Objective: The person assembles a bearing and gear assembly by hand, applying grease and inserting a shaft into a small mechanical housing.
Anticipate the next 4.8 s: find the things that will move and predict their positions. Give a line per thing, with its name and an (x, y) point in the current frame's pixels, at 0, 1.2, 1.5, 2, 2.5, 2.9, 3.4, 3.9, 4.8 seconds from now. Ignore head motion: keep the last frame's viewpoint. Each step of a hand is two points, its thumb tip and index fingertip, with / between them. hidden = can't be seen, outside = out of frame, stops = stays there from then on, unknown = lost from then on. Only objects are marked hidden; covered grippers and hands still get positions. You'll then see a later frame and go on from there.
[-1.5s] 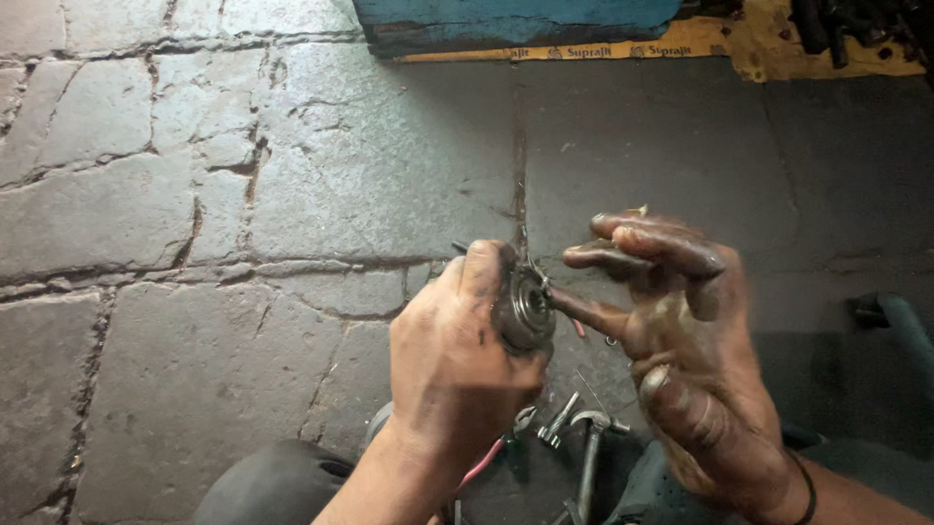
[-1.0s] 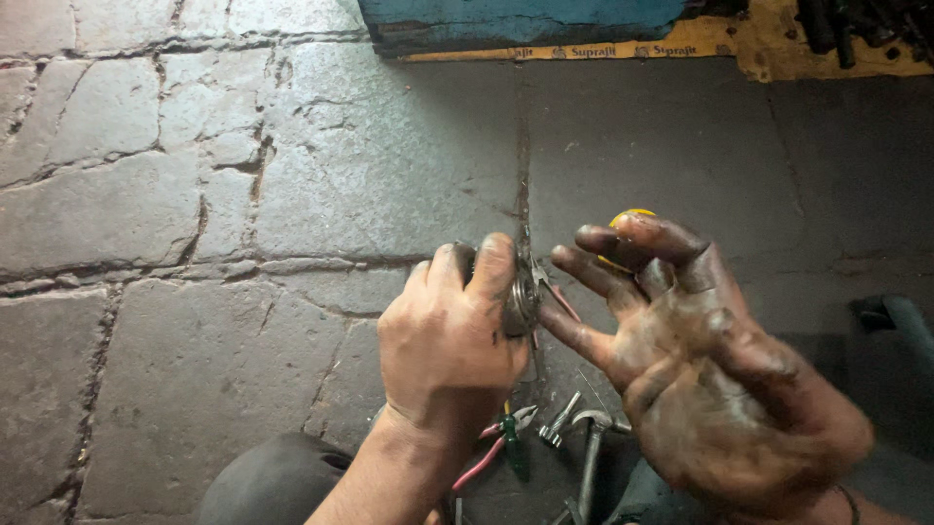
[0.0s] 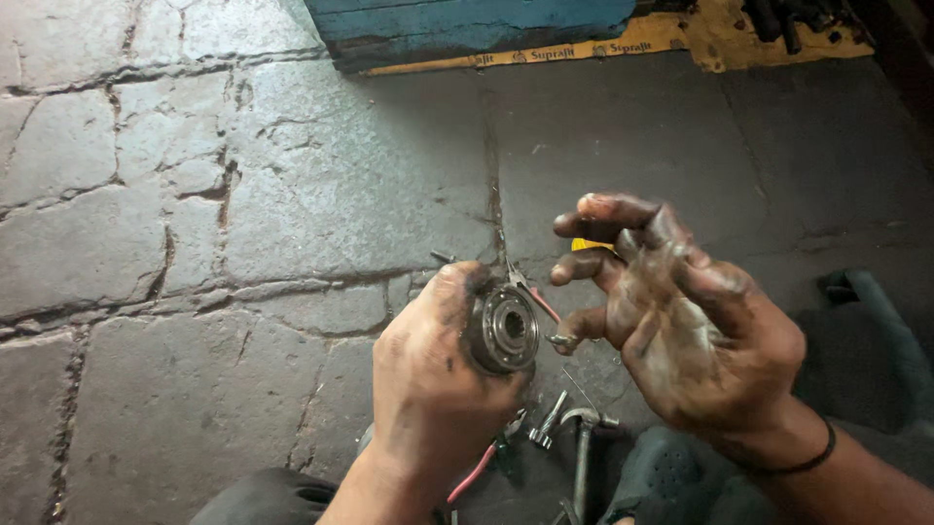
metal gear and bearing assembly: (504, 328) (523, 336) (497, 323) (478, 312) (506, 328) (498, 322) (498, 325) (488, 315) (499, 325)
left hand: (518, 341)/(487, 271) (509, 337)/(501, 284) (528, 360)/(481, 296) (533, 344)/(475, 291) (551, 370)/(504, 299) (541, 363)/(496, 298) (533, 358)/(485, 298) (525, 347)/(470, 289) (516, 347)/(476, 302)
right hand: (702, 257)/(597, 218) (603, 268)/(551, 232) (646, 346)/(566, 229) (538, 491)/(512, 319) (630, 395)/(580, 227) (579, 436)/(546, 270) (703, 290)/(599, 183) (541, 496)/(498, 289) (544, 465)/(511, 284)

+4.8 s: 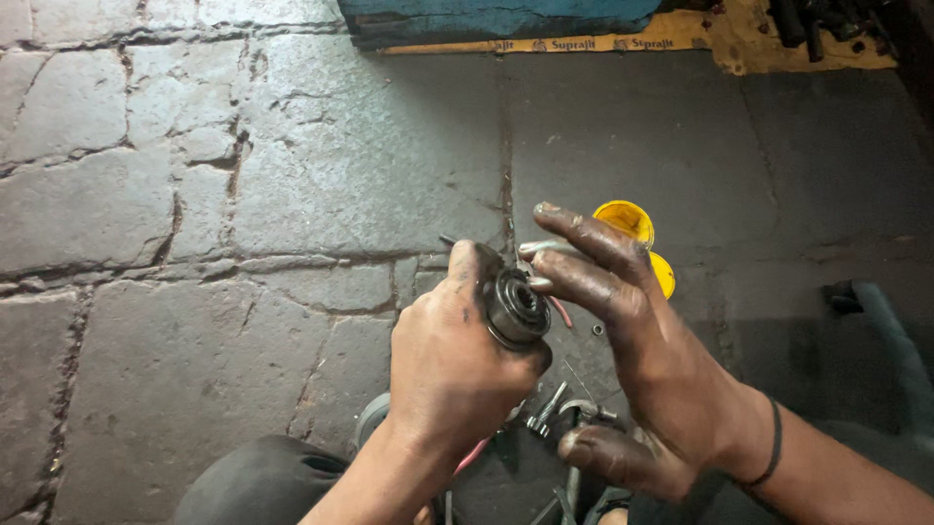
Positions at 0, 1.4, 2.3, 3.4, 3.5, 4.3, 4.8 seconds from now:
metal gear and bearing assembly: (517, 308) (533, 321) (541, 340) (545, 345) (540, 341) (488, 282) (513, 306)
left hand: (532, 331)/(495, 283) (534, 323)/(508, 282) (527, 344)/(532, 293) (576, 406)/(576, 329) (578, 401)/(576, 313) (496, 290)/(472, 236) (528, 324)/(526, 278)
right hand: (564, 446)/(541, 263) (784, 225)/(632, 176) (674, 346)/(542, 221) (648, 411)/(588, 242) (660, 416)/(592, 256) (711, 352)/(563, 229) (766, 193)/(620, 205)

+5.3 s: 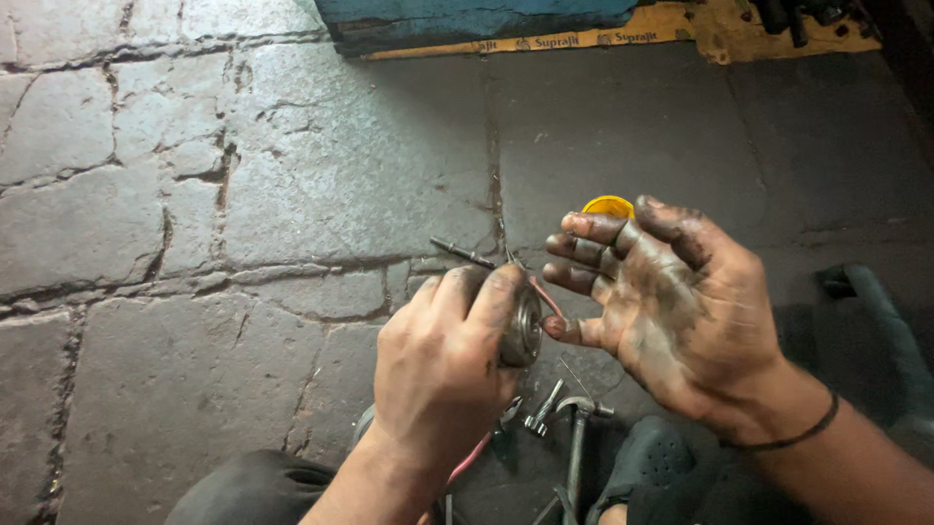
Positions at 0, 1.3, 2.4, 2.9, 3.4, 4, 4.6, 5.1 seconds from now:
metal gear and bearing assembly: (521, 325) (480, 301) (492, 310) (493, 312) (494, 314) (496, 311) (463, 279) (391, 276)
left hand: (505, 340)/(510, 265) (517, 316)/(481, 273) (529, 348)/(508, 288) (517, 335)/(508, 286) (524, 336)/(511, 290) (537, 339)/(511, 281) (522, 306)/(486, 265) (430, 247)/(408, 256)
right hand: (662, 202)/(584, 224) (585, 501)/(540, 285) (738, 180)/(608, 208) (612, 229)/(624, 300) (589, 272)/(568, 267) (548, 303)/(526, 276) (597, 302)/(504, 262) (535, 266)/(525, 267)

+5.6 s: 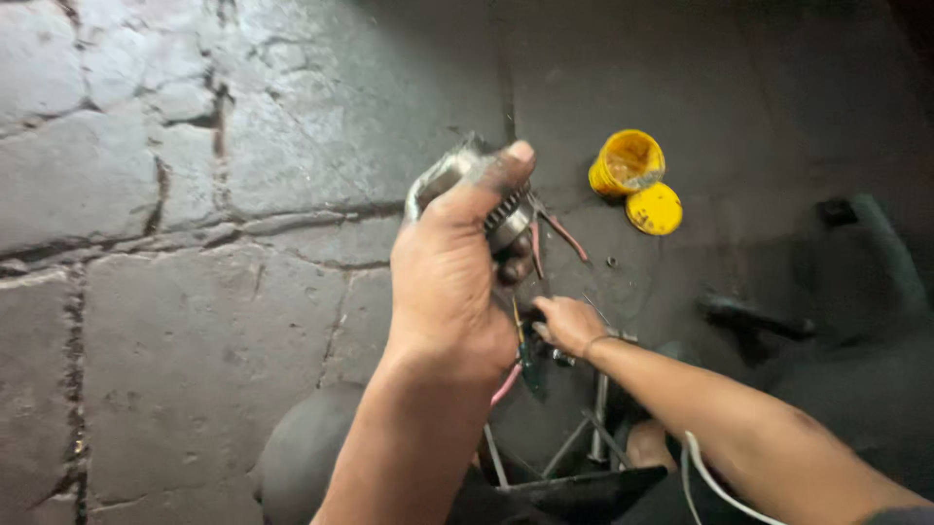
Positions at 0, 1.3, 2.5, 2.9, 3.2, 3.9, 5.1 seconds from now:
metal gear and bearing assembly: (474, 197) (501, 259) (564, 309) (476, 313) (473, 330) (487, 341) (489, 339)
thin metal ring: hidden (626, 220) (591, 240) (489, 271) (467, 299) (478, 312) (478, 310)
steel claw hammer: (601, 394) (601, 394) (601, 394) (601, 394) (614, 357) (472, 282) (442, 269)
left hand: (516, 149)/(489, 172) (455, 172)/(538, 228) (578, 251)/(576, 256) (469, 278)/(480, 280) (460, 304)/(457, 312) (469, 321)/(464, 328) (468, 321)/(463, 338)
right hand: (539, 332)/(543, 313) (668, 194)/(645, 197) (613, 222)/(600, 215) (607, 333)/(622, 343) (593, 370)/(608, 369) (499, 315)/(506, 295) (492, 303)/(494, 290)

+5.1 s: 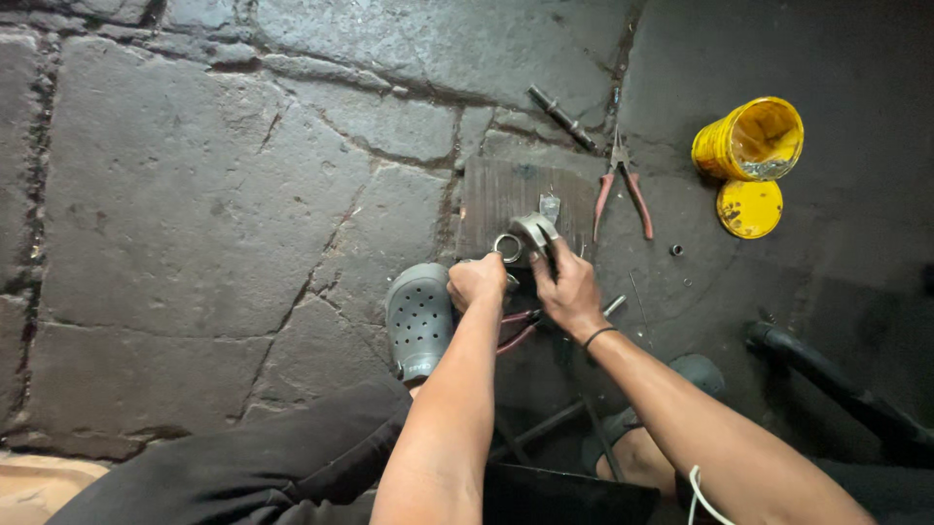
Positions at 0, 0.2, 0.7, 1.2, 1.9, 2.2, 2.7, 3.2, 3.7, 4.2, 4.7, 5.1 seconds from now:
metal gear and bearing assembly: (509, 284) (510, 286) (510, 288) (511, 287) (511, 285) (506, 284) (502, 278) (498, 265) (494, 264) hidden hidden hidden
thin metal ring: (506, 248) (507, 250) hidden hidden (510, 249) (502, 240) (495, 242) (492, 232) (488, 228) (491, 236) (495, 231) (498, 233)
steel claw hammer: (541, 246) (531, 254) (525, 259) (530, 256) (581, 244) (626, 270) (619, 310) (626, 334) stops
left hand: (493, 258)/(479, 272) (492, 258)/(479, 272) (495, 258)/(482, 273) (492, 259)/(482, 272) (494, 259)/(481, 273) (502, 253)/(482, 270) (494, 246)/(474, 265) (491, 239)/(473, 255) (480, 238)/(470, 251) (498, 248)/(457, 217) (498, 243)/(461, 208) (496, 236)/(462, 213)
right hand: (534, 254)/(541, 237) (528, 261)/(533, 245) (527, 267)/(532, 250) (528, 263)/(531, 249) (576, 252)/(586, 248) (611, 286)/(646, 268) (597, 314)/(633, 303) (599, 279)/(632, 261) (577, 302)/(603, 281) (559, 304)/(579, 286) (550, 309)/(566, 291) (546, 308)/(564, 290)

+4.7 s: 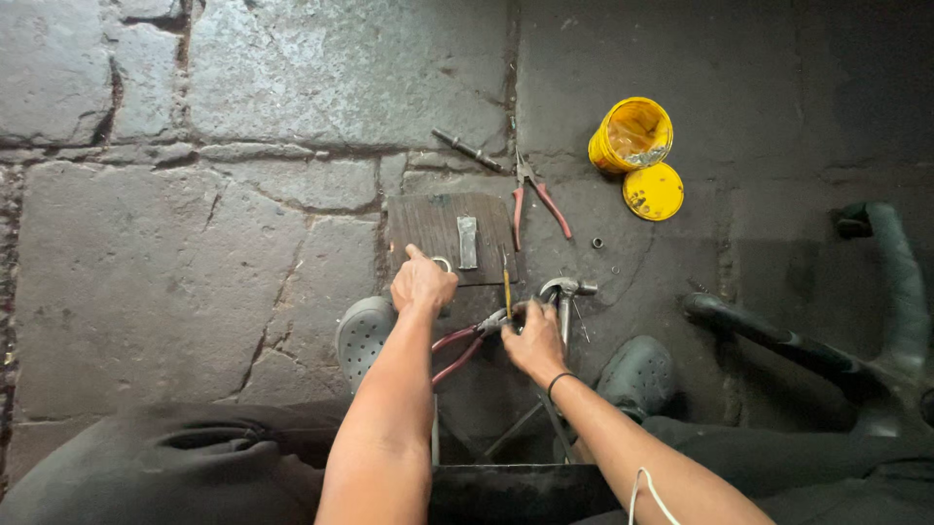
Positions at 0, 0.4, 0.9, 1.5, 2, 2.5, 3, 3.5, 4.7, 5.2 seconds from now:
metal gear and bearing assembly: hidden hidden (450, 308) (545, 364) (562, 410) (539, 375) (553, 350) (590, 354) (640, 379) (642, 382)
thin metal ring: (439, 267) (444, 268) (483, 274) (624, 295) (749, 459) (723, 355) (699, 327) (679, 325) (629, 356) (631, 370)
left hand: (443, 276)/(408, 253) (440, 271)/(410, 258) (459, 285)/(439, 287) (622, 305)/(589, 283) (582, 288)/(594, 335) (528, 265)/(549, 321) (613, 343)/(585, 327) (664, 412)/(623, 327) (702, 436)/(673, 352) (711, 448)/(671, 342)
right hand: (506, 328)/(519, 310) (503, 328)/(517, 309) (496, 295)/(503, 290) (673, 309)/(669, 286) (747, 521)/outside (732, 420)/(790, 411) (716, 396)/(743, 368) (697, 385)/(722, 359) (673, 322)/(655, 310) (667, 353)/(650, 328)

